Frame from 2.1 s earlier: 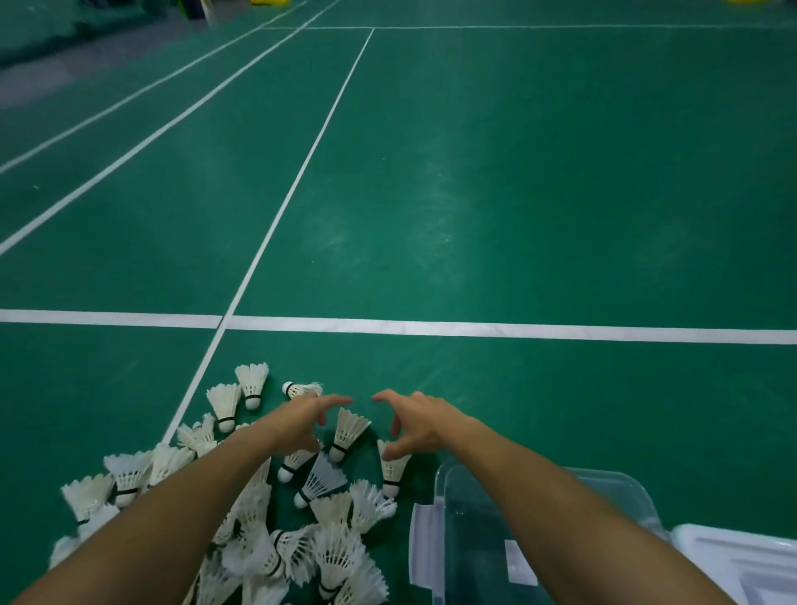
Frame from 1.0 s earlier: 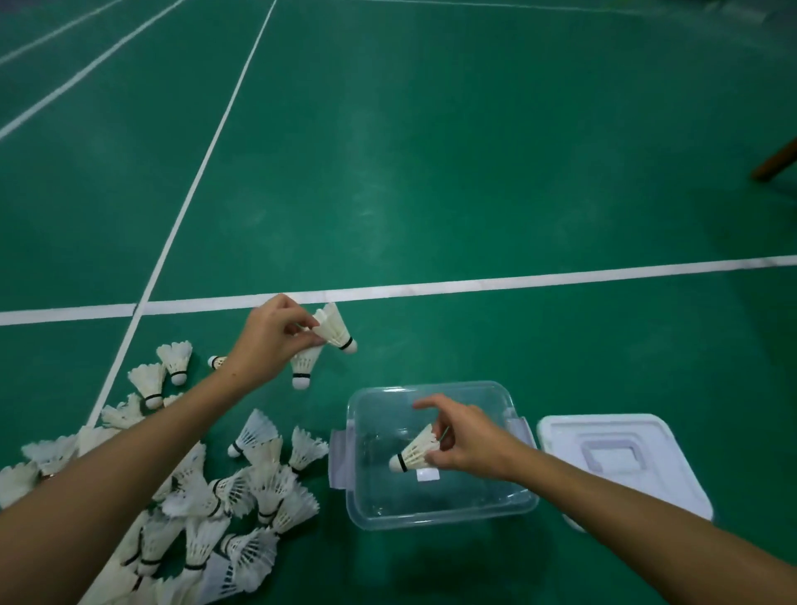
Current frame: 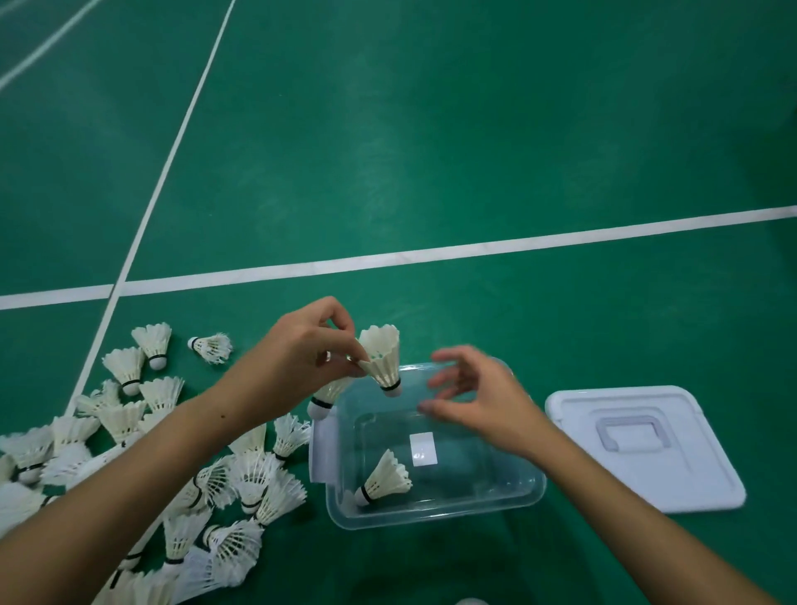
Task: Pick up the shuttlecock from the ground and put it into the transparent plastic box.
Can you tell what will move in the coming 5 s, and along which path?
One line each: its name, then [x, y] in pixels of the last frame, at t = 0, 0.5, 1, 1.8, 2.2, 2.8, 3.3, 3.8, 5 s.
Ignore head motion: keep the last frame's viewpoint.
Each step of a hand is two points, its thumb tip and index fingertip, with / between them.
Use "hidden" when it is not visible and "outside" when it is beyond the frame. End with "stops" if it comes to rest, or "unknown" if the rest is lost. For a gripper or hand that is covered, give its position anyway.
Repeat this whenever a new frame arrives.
white feather shuttlecock: [384, 479] [384, 479] [384, 479] [384, 479] [384, 479] [384, 479] [391, 499] [391, 501] [382, 495]
white feather shuttlecock: [381, 357] [426, 394] [429, 441] [408, 463] [410, 474] [410, 474] [417, 481] [413, 493] [410, 488]
white feather shuttlecock: [326, 397] [370, 418] [347, 415] [377, 433] [408, 424] [445, 439] [438, 472] [434, 486] [429, 488]
left hand: [362, 371]/[365, 365] [406, 395]/[417, 370] [372, 392]/[380, 364] [399, 417]/[399, 398] [431, 401]/[423, 365] [427, 476]/[417, 406] [422, 502]/[415, 423] [434, 491]/[428, 408] [263, 443]/[256, 425]
right hand: [420, 411]/[432, 360] [429, 412]/[428, 368] [431, 447]/[439, 429] [422, 481]/[429, 456] [424, 418]/[423, 395] [457, 432]/[441, 393] [442, 476]/[431, 434] [439, 473]/[441, 410] [290, 437]/[258, 374]

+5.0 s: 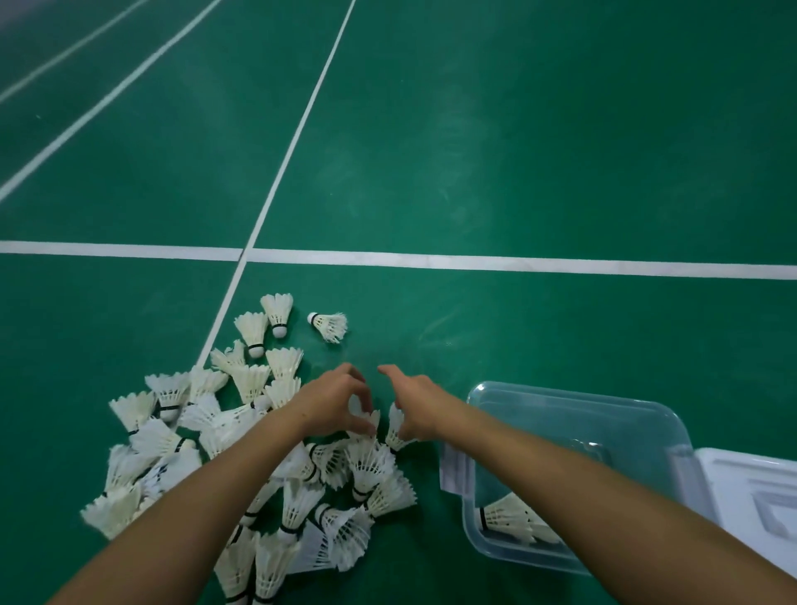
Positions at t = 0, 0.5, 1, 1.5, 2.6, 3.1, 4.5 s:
white feather shuttlecock: [398, 428] [387, 413] [459, 353] [630, 462] [605, 501] [559, 508] [593, 526]
cream feather shuttlecock: [362, 427] [352, 416] [406, 376] [582, 480] [525, 521] [529, 522] [664, 478]
bluish-white shuttlecock: hidden hidden [373, 367] [565, 438] hidden hidden hidden
left hand: [378, 433]/[372, 413] [363, 416]/[349, 412] [403, 359]/[390, 366] [600, 464]/[568, 451] [543, 497]/[539, 483] [557, 508]/[542, 488] [603, 526]/[586, 470]
right hand: [405, 433]/[379, 363] [396, 407]/[384, 331] [480, 351]/[498, 255] [661, 473]/[695, 378] [634, 503]/[631, 415] [585, 535]/[562, 462] [667, 496]/[680, 497]

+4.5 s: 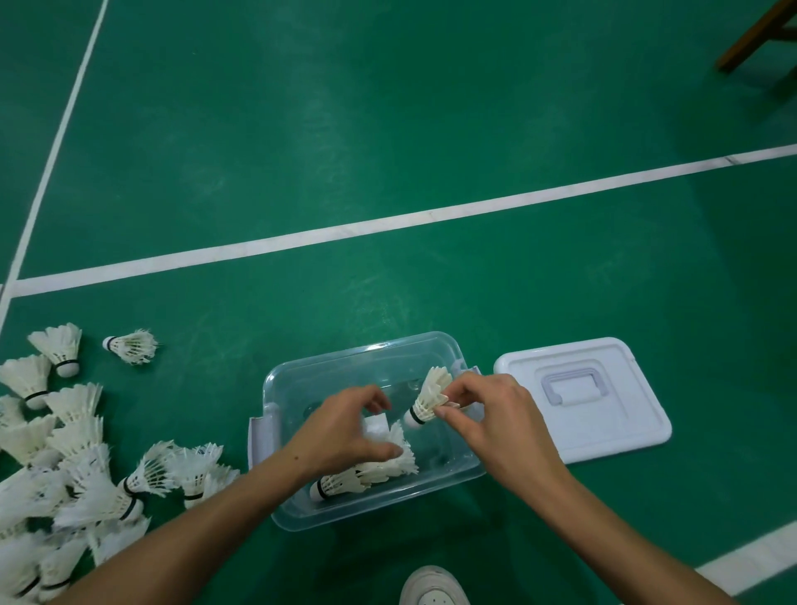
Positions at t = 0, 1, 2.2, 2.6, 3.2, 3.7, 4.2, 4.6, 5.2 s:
white feather shuttlecock: [336, 484] [335, 482] [330, 480] [328, 481] [328, 481] [337, 480] [344, 485] [349, 489] [356, 496]
white feather shuttlecock: [402, 454] [390, 445] [378, 440] [386, 445] [386, 445] [390, 428] hidden hidden hidden
cream feather shuttlecock: [430, 395] [406, 418] [393, 425] [400, 428] [400, 428] [401, 424] [381, 439] [417, 452] [414, 448]
bluish-white shuttlecock: hidden hidden hidden hidden [437, 391] [441, 394] [398, 435] [435, 450] [434, 448]
left hand: [404, 451]/[392, 408] [396, 458]/[391, 407] [404, 439]/[389, 366] [420, 347]/[407, 343] [403, 409]/[387, 375] [413, 445]/[404, 385] [405, 462]/[404, 415] [426, 472]/[431, 424] [437, 466]/[415, 397]
right hand: [437, 409]/[446, 406] [428, 412]/[421, 403] [410, 443]/[413, 400] [387, 436]/[385, 409] [450, 408]/[455, 406] [453, 415]/[453, 414] [407, 450]/[403, 444] [461, 407]/[458, 389] [450, 385]/[451, 364]

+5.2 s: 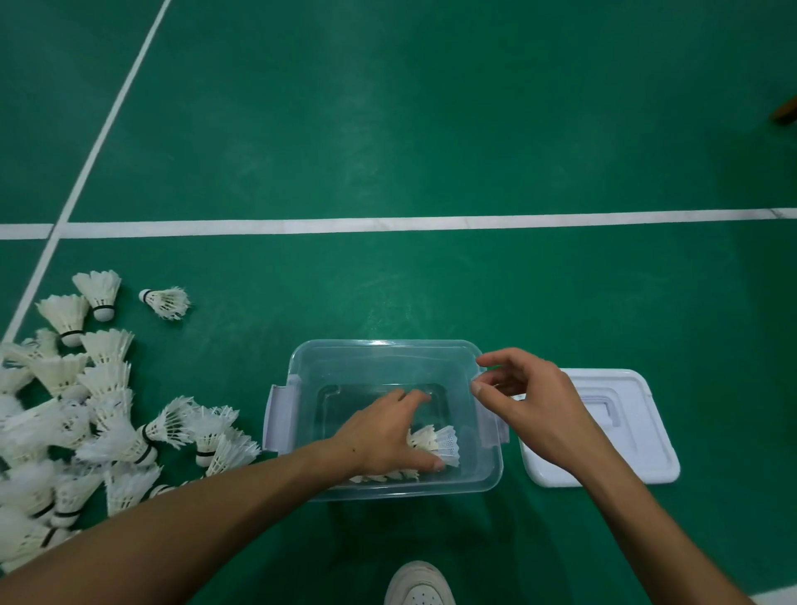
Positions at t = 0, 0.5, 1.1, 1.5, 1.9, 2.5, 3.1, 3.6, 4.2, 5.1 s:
white feather shuttlecock: [364, 478] [338, 462] stops
white feather shuttlecock: [233, 453] [233, 453] [233, 453] [218, 463] [186, 388] [342, 407] [334, 404] stops
white feather shuttlecock: [210, 430] [210, 430] [210, 430] [201, 426] [134, 324] [258, 334] [294, 357] [347, 377] [391, 389] [361, 402]
frayed white shuttlecock: [169, 423] hidden hidden hidden [83, 320] [228, 328] [263, 334] [313, 353] [279, 343] [323, 352]
left hand: [446, 463]/[431, 394] [253, 384]/[239, 326] [187, 447]/[211, 390] [191, 430]/[192, 416] [122, 350]/[123, 347] [243, 364]/[243, 358] [277, 374]/[267, 377] [333, 374]/[342, 355] [297, 361]/[301, 324] [344, 383]/[341, 314]
right hand: [475, 386]/[478, 366] [345, 368]/[349, 337] [183, 400]/[189, 358] [229, 445]/[200, 384] [198, 392]/[209, 292] [353, 411]/[349, 367] [363, 392]/[365, 353] [364, 384]/[358, 343] [402, 399]/[407, 355] [386, 395]/[393, 346]

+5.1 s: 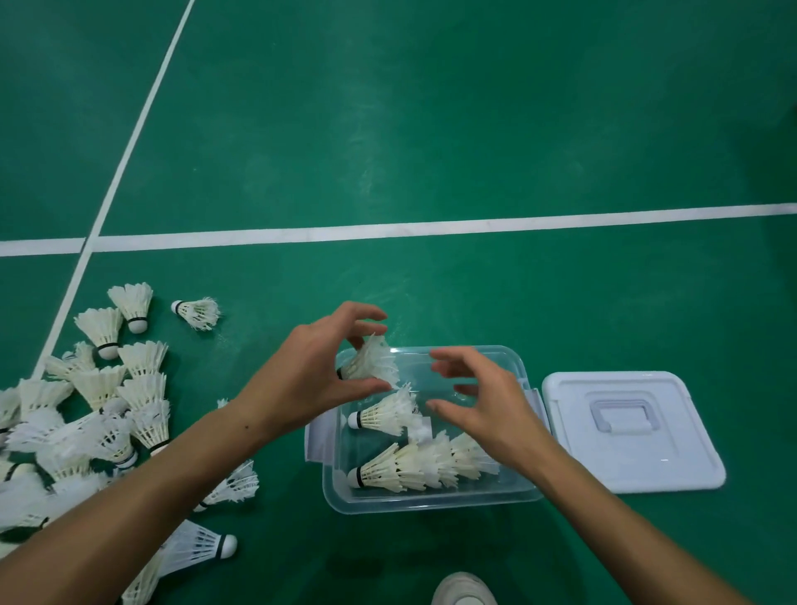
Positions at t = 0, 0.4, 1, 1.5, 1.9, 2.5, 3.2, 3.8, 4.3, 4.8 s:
white feather shuttlecock: [375, 417] [375, 417] [398, 406] [390, 414] [384, 420] [376, 428] stops
frayed white shuttlecock: [370, 362] [408, 365] [457, 400] [418, 416] stops
white feather shuttlecock: [237, 426] [237, 426] [237, 426] [237, 426] [237, 426] [237, 426] [223, 429] [230, 357] [448, 363] [462, 390]
frayed white shuttlecock: [234, 484] [234, 484] [234, 484] [234, 484] [234, 484] [234, 484] [234, 484] [235, 491] [271, 374] [336, 372]
white feather shuttlecock: [171, 499] [171, 499] [171, 499] [171, 499] [171, 499] [171, 499] hidden hidden [227, 442] [292, 435]
left hand: [391, 393]/[383, 323] [430, 381]/[428, 317] [413, 422]/[412, 366] [379, 411]/[394, 395] [394, 416]/[402, 383] [181, 423]/[170, 383] [212, 497]/[219, 462] [224, 495]/[242, 476] [259, 404]/[252, 402] [320, 403]/[316, 398]
right hand: [427, 404]/[433, 354] [429, 400]/[423, 343] [463, 409]/[461, 365] [425, 432]/[423, 393] [425, 427]/[433, 375] [291, 381]/[289, 339] [255, 420]/[214, 392] [254, 355]/[237, 320] [459, 377]/[468, 334] [479, 403]/[472, 358]

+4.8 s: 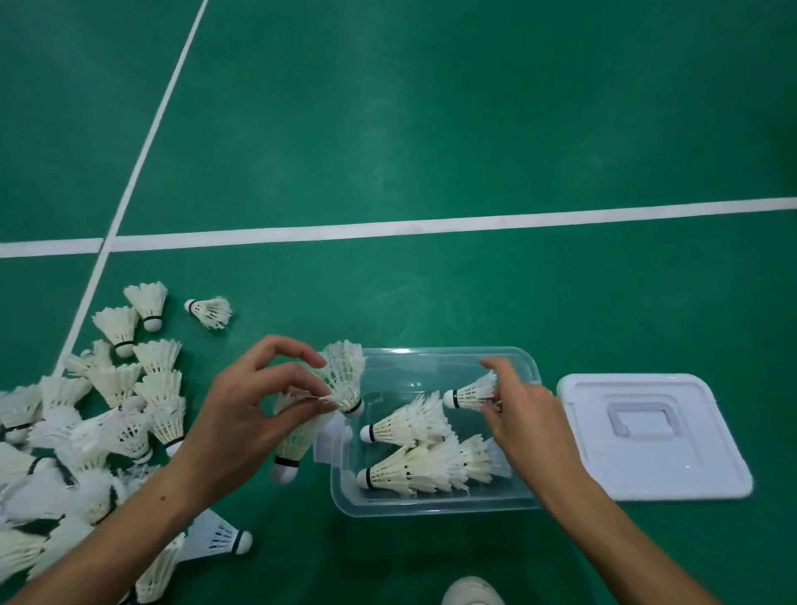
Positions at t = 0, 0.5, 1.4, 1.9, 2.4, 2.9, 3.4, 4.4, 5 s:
white feather shuttlecock: [473, 393] [455, 408] [447, 409] [442, 410] [445, 413] [440, 413] [443, 411] hidden hidden
frayed white shuttlecock: [344, 375] [351, 377] [457, 400] [482, 403] [484, 407] [460, 411] stops
white feather shuttlecock: [299, 439] [305, 441] [395, 426] [400, 466] [400, 466] [400, 466] [400, 466] [498, 404] [507, 400]
left hand: [327, 407]/[324, 402] [332, 408]/[330, 403] [448, 405]/[450, 394] [461, 431]/[461, 389] [456, 427]/[453, 388] [452, 424]/[452, 385] [461, 423]/[459, 372] [469, 418]/[470, 374] [465, 428]/[467, 383]
right hand: [491, 407]/[484, 361] [469, 420]/[461, 372] [452, 415]/[451, 356] [497, 411]/[490, 360] [500, 414]/[502, 374] [468, 415]/[474, 375] [487, 414]/[488, 370] [502, 416]/[512, 367] [503, 417]/[519, 361]

